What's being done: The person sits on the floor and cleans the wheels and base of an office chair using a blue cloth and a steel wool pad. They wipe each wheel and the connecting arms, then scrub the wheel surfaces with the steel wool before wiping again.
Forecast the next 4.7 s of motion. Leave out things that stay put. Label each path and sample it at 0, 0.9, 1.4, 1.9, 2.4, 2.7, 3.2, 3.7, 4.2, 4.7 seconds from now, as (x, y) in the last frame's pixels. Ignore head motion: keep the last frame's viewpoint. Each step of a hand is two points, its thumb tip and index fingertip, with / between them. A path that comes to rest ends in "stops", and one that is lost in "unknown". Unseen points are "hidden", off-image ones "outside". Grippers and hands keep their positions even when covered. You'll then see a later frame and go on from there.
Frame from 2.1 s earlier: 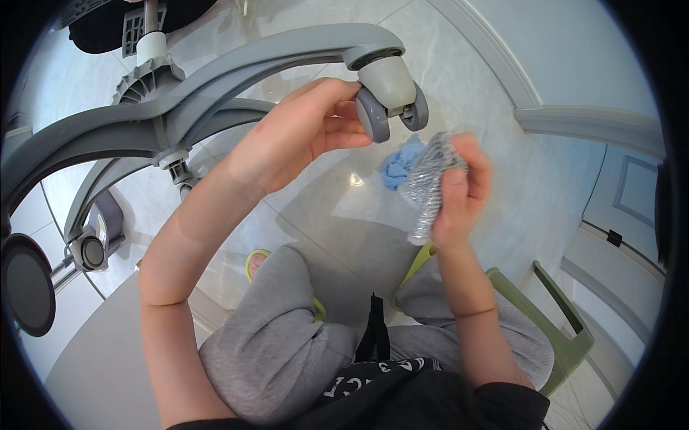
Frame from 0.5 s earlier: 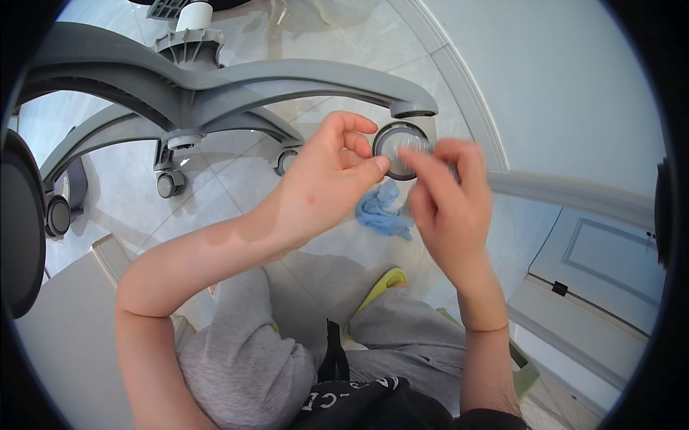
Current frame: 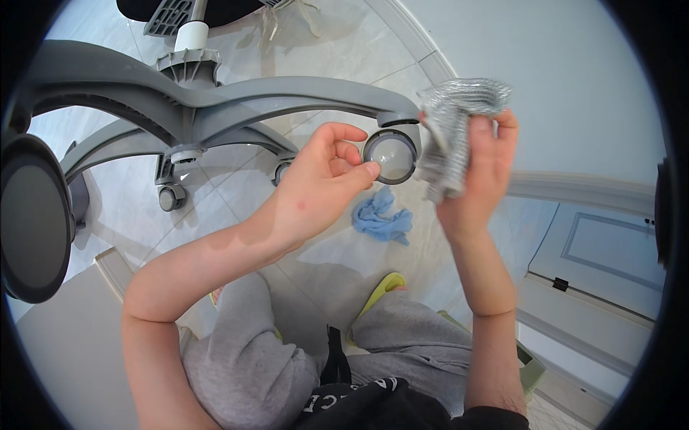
silver mesh scouring pad: (454, 131) (394, 172) (390, 153) (421, 160) (408, 166) (401, 167) (414, 198) (439, 176) (405, 153) (411, 140)
gray chair caster wheel: (391, 155) (389, 152) (382, 153) (380, 155) (384, 151) (383, 153) (386, 154) (380, 148) (366, 152) (378, 152)
left hand: (374, 167)/(361, 143) (377, 165)/(367, 140) (373, 165)/(366, 139) (368, 165)/(363, 137) (367, 159)/(361, 143) (367, 157)/(360, 144) (362, 158)/(359, 152) (360, 174)/(336, 141) (392, 166)/(342, 127) (407, 168)/(354, 130)
right hand: (477, 122)/(485, 95) (396, 191)/(392, 169) (395, 174)/(386, 154) (400, 168)/(403, 155) (401, 175)/(422, 158) (388, 173)/(393, 162) (422, 188)/(432, 170) (439, 178)/(440, 144) (399, 157)/(407, 134) (420, 153)/(412, 119)

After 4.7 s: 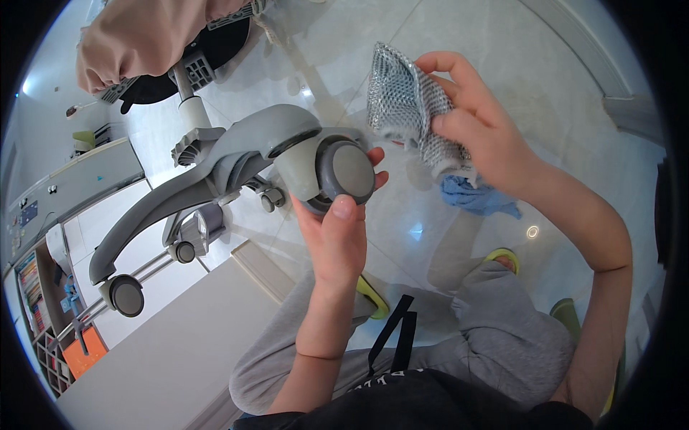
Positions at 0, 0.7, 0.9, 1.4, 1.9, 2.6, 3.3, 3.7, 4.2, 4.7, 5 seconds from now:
silver mesh scouring pad: (411, 107) (358, 177) (342, 139) (353, 173) (379, 170) (338, 158) (389, 187) (392, 188) (390, 184) (378, 169) (392, 188)
left hand: (346, 196)/(316, 139) (312, 196)/(326, 142) (298, 191)/(325, 144) (304, 196)/(326, 149) (320, 199)/(324, 146) (367, 198)/(316, 160) (374, 195)/(297, 152) (372, 196)/(295, 149) (374, 194)/(293, 149) (367, 190)/(299, 150) (370, 196)/(297, 148)
right hand: (436, 124)/(402, 73) (387, 174)/(362, 158) (382, 164)/(349, 153) (383, 179)/(358, 169) (384, 165)/(356, 148) (372, 192)/(346, 176) (372, 195)/(370, 162) (382, 200)/(381, 169) (370, 196)/(375, 162) (355, 189)/(365, 152) (375, 204)/(383, 173)

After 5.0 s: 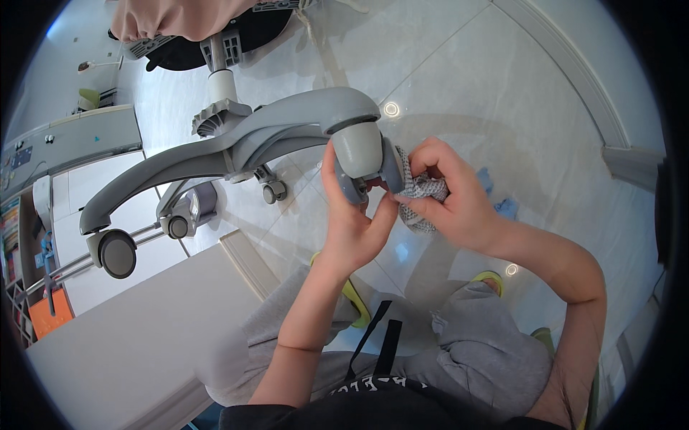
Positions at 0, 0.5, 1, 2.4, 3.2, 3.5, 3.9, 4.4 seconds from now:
silver mesh scouring pad: (420, 189) (416, 170) (412, 175) (425, 184) (413, 147) (420, 178) (419, 182) (420, 185)
right hand: (401, 202)/(414, 175) (393, 182)/(411, 156) (387, 194)/(413, 163) (404, 197)/(416, 174) (387, 167)/(406, 144) (399, 194)/(411, 168) (398, 200)/(413, 171) (397, 199)/(411, 175)

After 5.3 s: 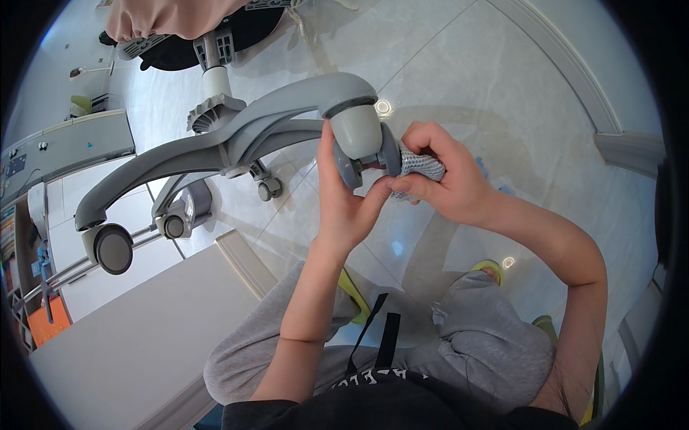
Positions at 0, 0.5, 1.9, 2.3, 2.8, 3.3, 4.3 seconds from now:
silver mesh scouring pad: (420, 167) (409, 139) (415, 151) (415, 154) (430, 189) (419, 220) (419, 220)
blue cloth: (490, 181) (490, 181) (490, 181) (490, 181) (490, 181) (462, 201) (405, 218)
gray chair caster wheel: (363, 142) (357, 137) (355, 136) (357, 136) (362, 137) (363, 129) (349, 132)
left hand: (393, 178)/(328, 116) (387, 171)/(326, 115) (385, 170)/(331, 118) (383, 170)/(326, 117) (388, 168)/(326, 114) (389, 184)/(341, 138) (327, 210)/(341, 187)
right hand: (395, 189)/(407, 159) (387, 156)/(401, 133) (388, 162)/(405, 145) (384, 162)/(405, 145) (429, 165)/(417, 164) (465, 191)/(464, 164) (474, 167)/(453, 164)

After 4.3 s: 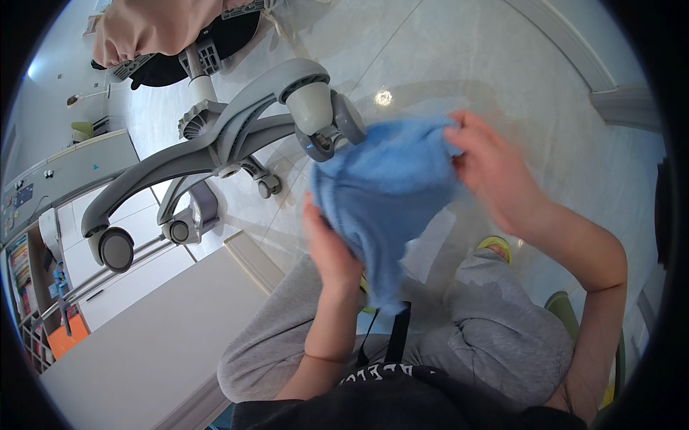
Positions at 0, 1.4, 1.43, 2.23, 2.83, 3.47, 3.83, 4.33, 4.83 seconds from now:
blue cloth: (382, 193) (307, 127) (298, 117) (346, 135) (361, 182) (310, 140) (315, 145) (326, 166) (355, 175)
gray chair caster wheel: (324, 118) hidden hidden (319, 108) (330, 116) (317, 108) (319, 112) (332, 120) (339, 120)
left hand: (310, 196)/(324, 173) (301, 182)/(286, 151) (305, 174)/(282, 141) (352, 166)/(348, 155) (282, 201)/(303, 173) (330, 137)/(278, 121) (316, 134)/(312, 112) (336, 146)/(320, 131) (357, 174)/(345, 152)
right hand: (446, 131)/(425, 132) (393, 216)/(366, 146) (385, 206)/(355, 132) (375, 168)/(362, 119) (443, 112)/(428, 117) (340, 128)/(339, 96) (336, 143)/(343, 89) (351, 159)/(357, 100) (372, 148)/(361, 105)

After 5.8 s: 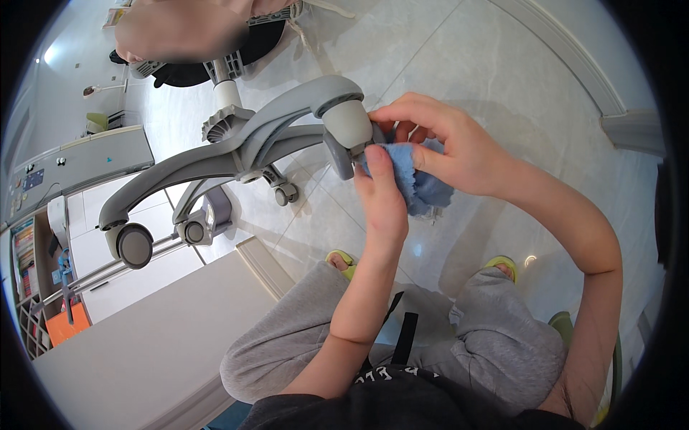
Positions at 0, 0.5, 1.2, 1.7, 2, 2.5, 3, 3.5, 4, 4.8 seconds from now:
blue cloth: (418, 177) (372, 162) (319, 157) (319, 168) (328, 170) (319, 170) (308, 167) (308, 165) (323, 165) (321, 146)
gray chair caster wheel: (353, 134) (339, 142) (377, 130) (372, 130) (372, 130) (370, 132) (356, 133) (364, 131) (374, 130) (367, 134)
left hand: (357, 146)/(379, 117) (362, 161)/(369, 152) (335, 159)/(319, 130) (321, 174)/(337, 133) (318, 183)/(328, 146) (334, 187)/(314, 147) (335, 175)/(310, 139) (338, 171)/(309, 139) (322, 186)/(310, 135) (315, 147)/(326, 128)
right hand: (402, 154)/(377, 123) (378, 183)/(362, 136) (370, 180)/(354, 98) (373, 179)/(348, 107) (379, 179)/(346, 109) (377, 171)/(340, 108) (362, 175)/(331, 116) (368, 173)/(338, 112) (371, 167)/(344, 113) (370, 169)/(344, 113)

